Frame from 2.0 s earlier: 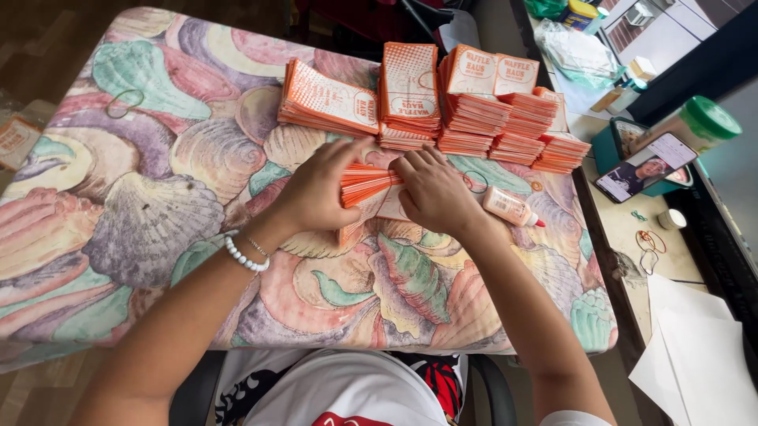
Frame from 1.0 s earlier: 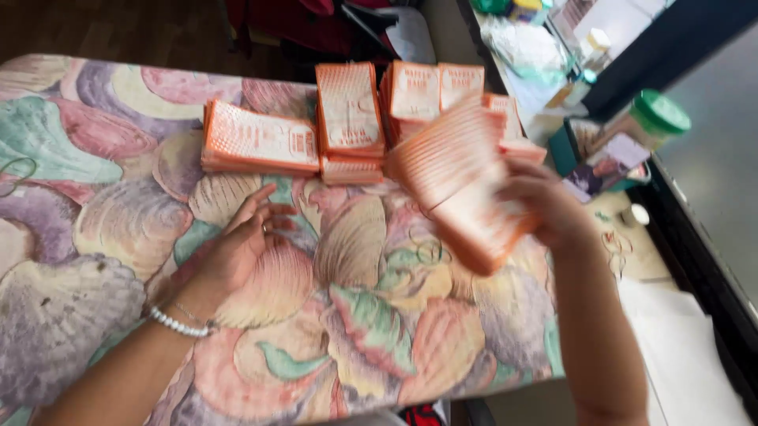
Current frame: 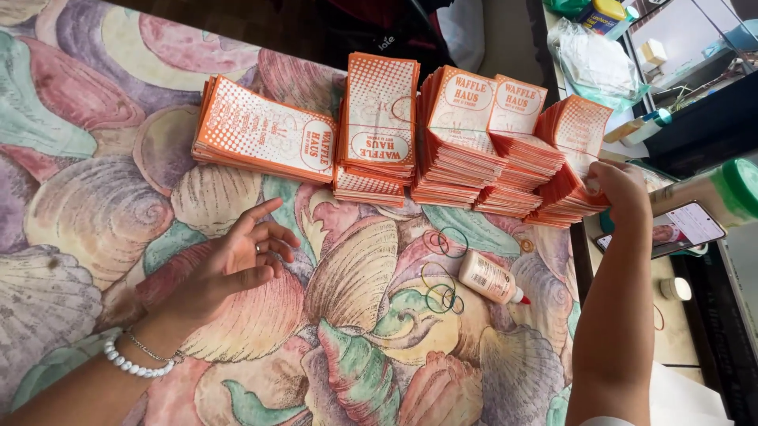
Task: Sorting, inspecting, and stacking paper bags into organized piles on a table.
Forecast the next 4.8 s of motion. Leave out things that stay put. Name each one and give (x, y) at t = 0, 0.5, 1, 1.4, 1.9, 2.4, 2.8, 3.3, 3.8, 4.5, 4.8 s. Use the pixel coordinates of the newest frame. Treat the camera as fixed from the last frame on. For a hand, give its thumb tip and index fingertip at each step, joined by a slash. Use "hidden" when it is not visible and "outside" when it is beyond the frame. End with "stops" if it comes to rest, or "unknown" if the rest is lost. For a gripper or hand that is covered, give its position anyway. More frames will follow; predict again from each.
orange and white paper bag: hidden hidden hidden hidden hidden hidden hidden hidden hidden (325, 306) (316, 357)
orange and white paper bag: (270, 130) (270, 130) (270, 130) (270, 130) (265, 131) (260, 146) (256, 197) (333, 263) (335, 266) (224, 193) (244, 194)
left hand: (271, 270)/(282, 203) (240, 414)/(286, 402) outside outside (197, 122)/(193, 92) (189, 168)/(185, 136) (189, 273)/(163, 164) (280, 277)/(279, 259) (272, 254)/(281, 245) (152, 202)/(162, 179) (162, 205)/(169, 188)
right hand: (592, 176)/(585, 171) (635, 152)/(631, 155) (608, 186)/(617, 180) (470, 208)/(488, 191) (286, 185)/(293, 148) (305, 182)/(297, 183) (319, 222)/(315, 234) (382, 266)/(388, 257) (373, 270)/(387, 257) (392, 278)/(379, 279) (403, 296)/(366, 283)

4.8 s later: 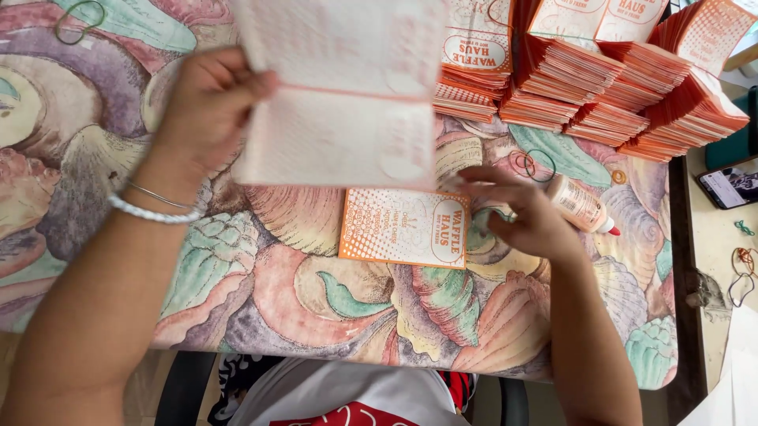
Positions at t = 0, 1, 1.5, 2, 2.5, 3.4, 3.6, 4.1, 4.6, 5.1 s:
orange and white paper bag: hidden hidden (413, 215) (425, 276) stops
orange and white paper bag: (343, 92) (420, 177) (327, 60) (422, 217) (419, 256) (407, 182) (408, 198) (430, 216) (433, 187) (344, 135)
left hand: (280, 86)/(284, 70) (358, 147)/(366, 150) (244, 59)/(243, 48) (358, 170)/(390, 173) (387, 200)/(392, 182) (350, 164)/(361, 154) (370, 193)/(372, 172) (373, 170)/(388, 162) (370, 169)/(380, 166) (326, 109)/(334, 109)
right hand: (493, 210)/(459, 191) (482, 180)/(483, 185) (479, 197)/(457, 195) (501, 182)/(487, 165) (425, 228)/(426, 208) (452, 198)/(466, 167) (449, 195)/(453, 184) (474, 184)/(478, 180) (467, 182)/(476, 182) (479, 188)/(486, 196)

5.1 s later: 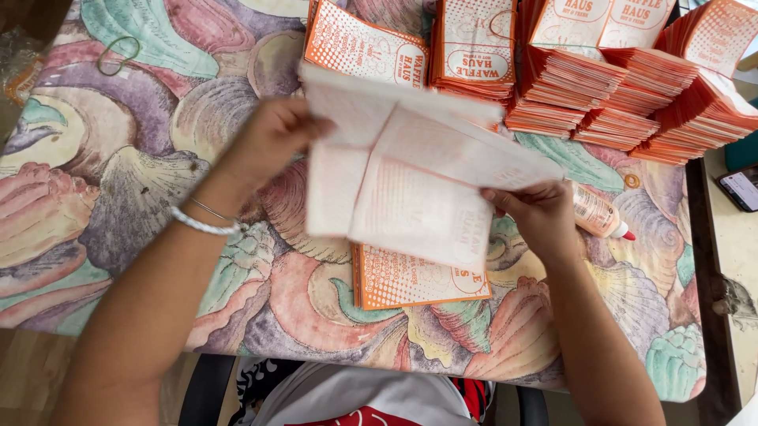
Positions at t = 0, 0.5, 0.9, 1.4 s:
orange and white paper bag: (432, 189) (427, 286) stops
orange and white paper bag: (349, 144) (429, 175) (438, 199) (341, 93)
left hand: (333, 121)/(341, 120) (364, 145)/(373, 143) (377, 165)/(385, 167) (264, 65)/(263, 71)
right hand: (485, 192)/(492, 200) (529, 212)/(511, 175) (498, 189)/(502, 203) (489, 214)/(488, 204)

